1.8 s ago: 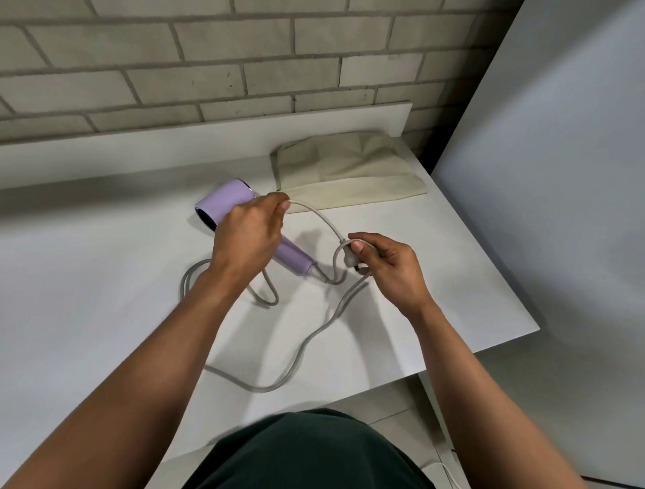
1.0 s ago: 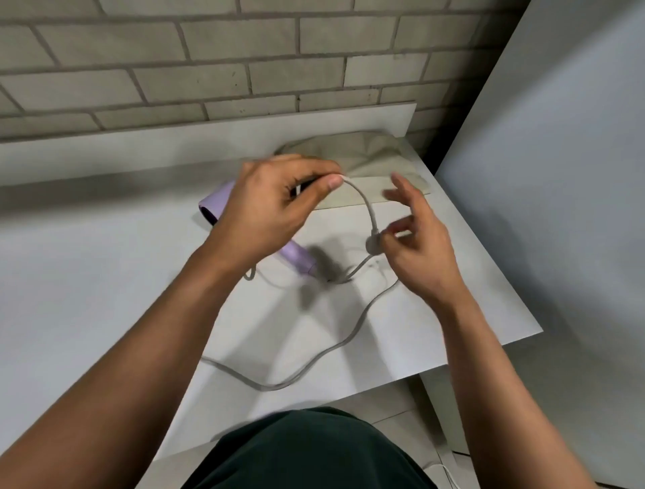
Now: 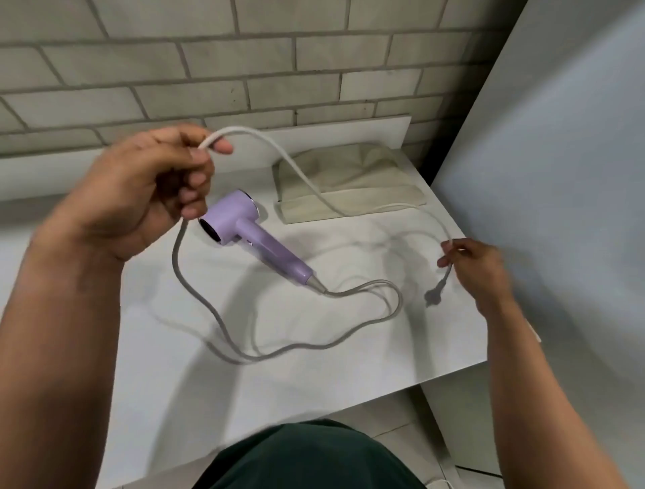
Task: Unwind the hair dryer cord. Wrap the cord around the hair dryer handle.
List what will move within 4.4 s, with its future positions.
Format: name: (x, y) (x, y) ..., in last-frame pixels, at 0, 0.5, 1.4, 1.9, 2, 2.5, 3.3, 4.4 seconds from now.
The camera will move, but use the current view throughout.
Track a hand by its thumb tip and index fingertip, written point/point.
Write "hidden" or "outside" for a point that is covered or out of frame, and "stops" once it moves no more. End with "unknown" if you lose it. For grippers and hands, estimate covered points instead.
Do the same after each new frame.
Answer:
purple hair dryer: (254, 235) (254, 235) (254, 235) (254, 235) (254, 235) (254, 235) (254, 235) (247, 246)
gray power cord with plug: (217, 318) (282, 288) (394, 212) (374, 219) (395, 186) (394, 200) (384, 293) (365, 316)
left hand: (204, 156)/(223, 152) (364, 182)/(381, 161) (320, 255)/(330, 239) (340, 224)/(343, 225) (340, 213)/(346, 212) (373, 226)/(363, 228) (323, 292)/(331, 290) (227, 258)/(262, 247)
right hand: (447, 242)/(441, 248) (374, 257)/(359, 242) (504, 202)/(491, 202) (425, 234)/(433, 224) (381, 243)/(391, 202) (387, 181)/(382, 203) (434, 272)/(456, 294) (341, 273)/(336, 274)

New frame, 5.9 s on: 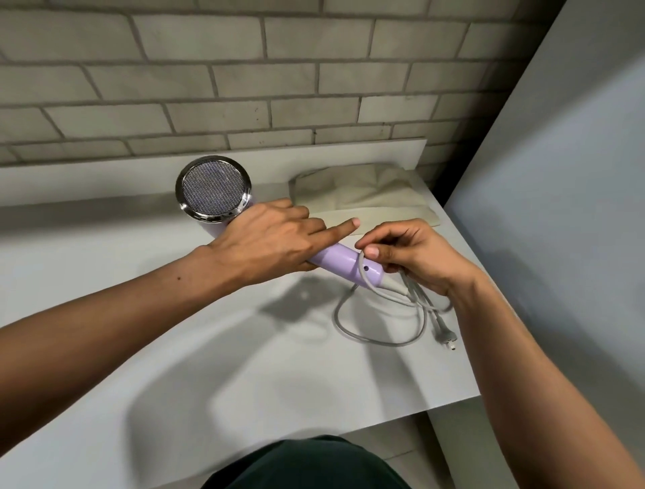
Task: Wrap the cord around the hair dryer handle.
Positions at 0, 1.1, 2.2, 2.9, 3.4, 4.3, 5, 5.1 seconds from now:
purple hair dryer: (267, 237) (238, 250) (271, 266) (236, 241) (238, 257) (257, 260) (232, 245) (235, 251)
gray power cord with plug: (395, 300) (385, 327) (389, 329) (340, 297) (380, 337) (398, 348) (330, 370) (345, 377)
left hand: (313, 259)/(353, 218) (297, 253)/(336, 223) (297, 285)/(324, 261) (290, 243)/(323, 202) (284, 263)/(324, 246) (311, 269)/(323, 229) (282, 251)/(294, 237) (287, 256)/(298, 244)
right hand: (365, 246)/(358, 243) (356, 260)/(340, 253) (352, 265)/(355, 259) (334, 305)/(316, 284) (342, 226)/(347, 219) (346, 239)/(356, 240) (328, 286)/(334, 293) (334, 274)/(334, 274)

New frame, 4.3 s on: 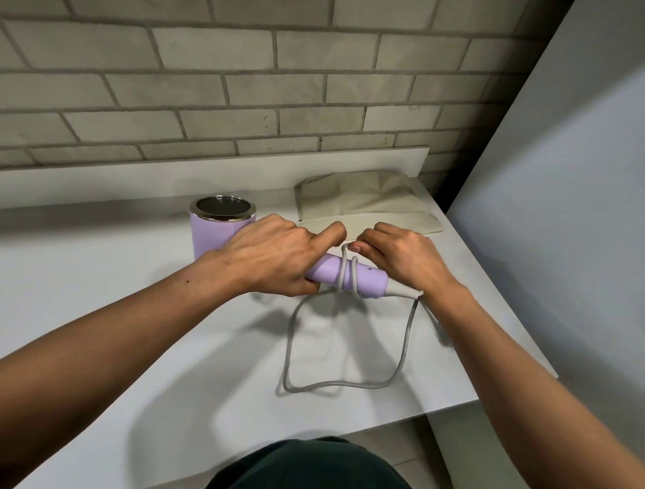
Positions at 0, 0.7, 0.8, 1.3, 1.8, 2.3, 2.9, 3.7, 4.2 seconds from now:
purple hair dryer: (272, 257) (246, 244) (249, 250) (265, 263) (267, 264) (272, 257) (307, 247) (316, 259) (316, 265)
gray power cord with plug: (403, 348) (338, 367) (353, 373) (377, 347) (368, 341) (363, 343) (354, 294) (385, 315) (384, 297)
left hand: (320, 270)/(332, 231) (291, 253)/(302, 239) (295, 257)/(306, 246) (334, 300)/(304, 263) (333, 292)/(301, 262) (342, 296)/(306, 258) (355, 232)/(328, 184) (303, 238)/(288, 221) (292, 244)/(286, 224)
right hand: (354, 241)/(362, 242) (337, 286)/(342, 292) (342, 274)/(342, 274) (341, 239)/(337, 236) (343, 304)/(328, 254) (343, 286)/(336, 228) (370, 272)/(358, 231) (363, 294)/(368, 282) (377, 251)/(375, 250)

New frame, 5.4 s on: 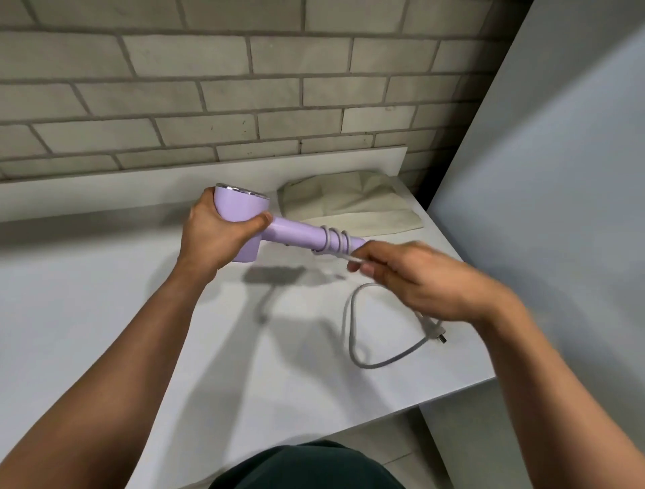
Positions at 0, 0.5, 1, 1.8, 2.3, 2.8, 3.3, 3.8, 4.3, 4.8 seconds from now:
purple hair dryer: (282, 231) (300, 263) (316, 235) (300, 238) (307, 263) (310, 214) (294, 221) (301, 271) (312, 266) (301, 211)
gray power cord with plug: (355, 290) (360, 290) (375, 263) (351, 253) (358, 285) (359, 217) (338, 227) (342, 294) (352, 288) (342, 211)
left hand: (267, 212)/(234, 200) (279, 239)/(268, 220) (284, 218)/(274, 200) (288, 221)/(257, 207) (281, 243)/(274, 223) (284, 201)/(270, 192) (275, 204)/(246, 196) (286, 251)/(268, 235) (280, 243)/(283, 230) (277, 196)/(264, 193)
right hand: (362, 263)/(350, 264) (393, 200)/(391, 194) (361, 264)/(347, 247) (378, 241)/(376, 242) (383, 205)/(379, 199) (338, 272)/(323, 249) (361, 282)/(341, 272) (365, 221)/(358, 218) (357, 243)/(342, 227) (334, 281)/(316, 270)

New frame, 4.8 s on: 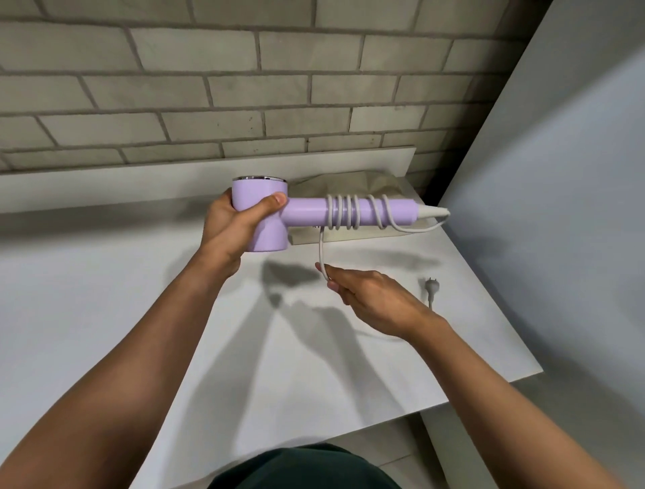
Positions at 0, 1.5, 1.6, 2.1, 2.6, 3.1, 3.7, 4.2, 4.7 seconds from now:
purple hair dryer: (305, 212) (317, 271) (322, 264) (312, 215) (310, 262) (328, 273) (320, 234) (315, 274) (312, 283)
gray power cord with plug: (348, 213) (354, 298) (360, 289) (350, 218) (345, 280) (365, 295) (357, 238) (343, 297) (340, 310)
left hand: (282, 196)/(268, 193) (293, 250)/(294, 223) (297, 244)/(297, 219) (295, 198)/(269, 195) (302, 241)/(278, 222) (312, 252)/(311, 232) (305, 213)/(282, 208) (315, 253)/(292, 228) (310, 263)/(301, 238)
right hand: (337, 284)/(319, 272) (373, 231)/(363, 221) (363, 244)/(354, 229) (337, 290)/(323, 280) (368, 252)/(364, 246) (370, 233)/(364, 227) (343, 310)/(337, 303) (359, 269)/(342, 268) (335, 264)/(317, 260)

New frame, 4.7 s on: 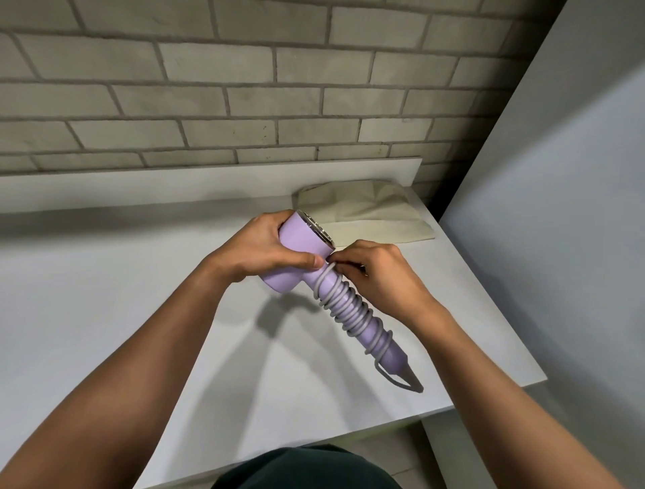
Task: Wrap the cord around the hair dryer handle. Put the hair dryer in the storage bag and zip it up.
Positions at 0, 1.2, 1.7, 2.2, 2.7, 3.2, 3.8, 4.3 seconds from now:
purple hair dryer: (322, 280) (308, 288) (295, 292) (290, 291) (293, 294) (291, 295) (303, 303) (303, 303)
gray power cord with plug: (348, 308) (320, 321) (303, 321) (295, 320) (298, 322) stops
left hand: (321, 261)/(312, 238) (315, 226)/(301, 233) (297, 260)/(275, 245) (314, 260)/(282, 251) (287, 262)/(272, 245) (272, 319)/(274, 300) (255, 268)/(262, 254) (333, 239)/(336, 228)
right hand: (343, 264)/(327, 260) (307, 302)/(302, 297) (293, 295)/(288, 299) (298, 295)/(291, 307) (290, 297)/(298, 286) (290, 299)/(300, 292) (337, 274)/(341, 267) (410, 234)/(405, 221)

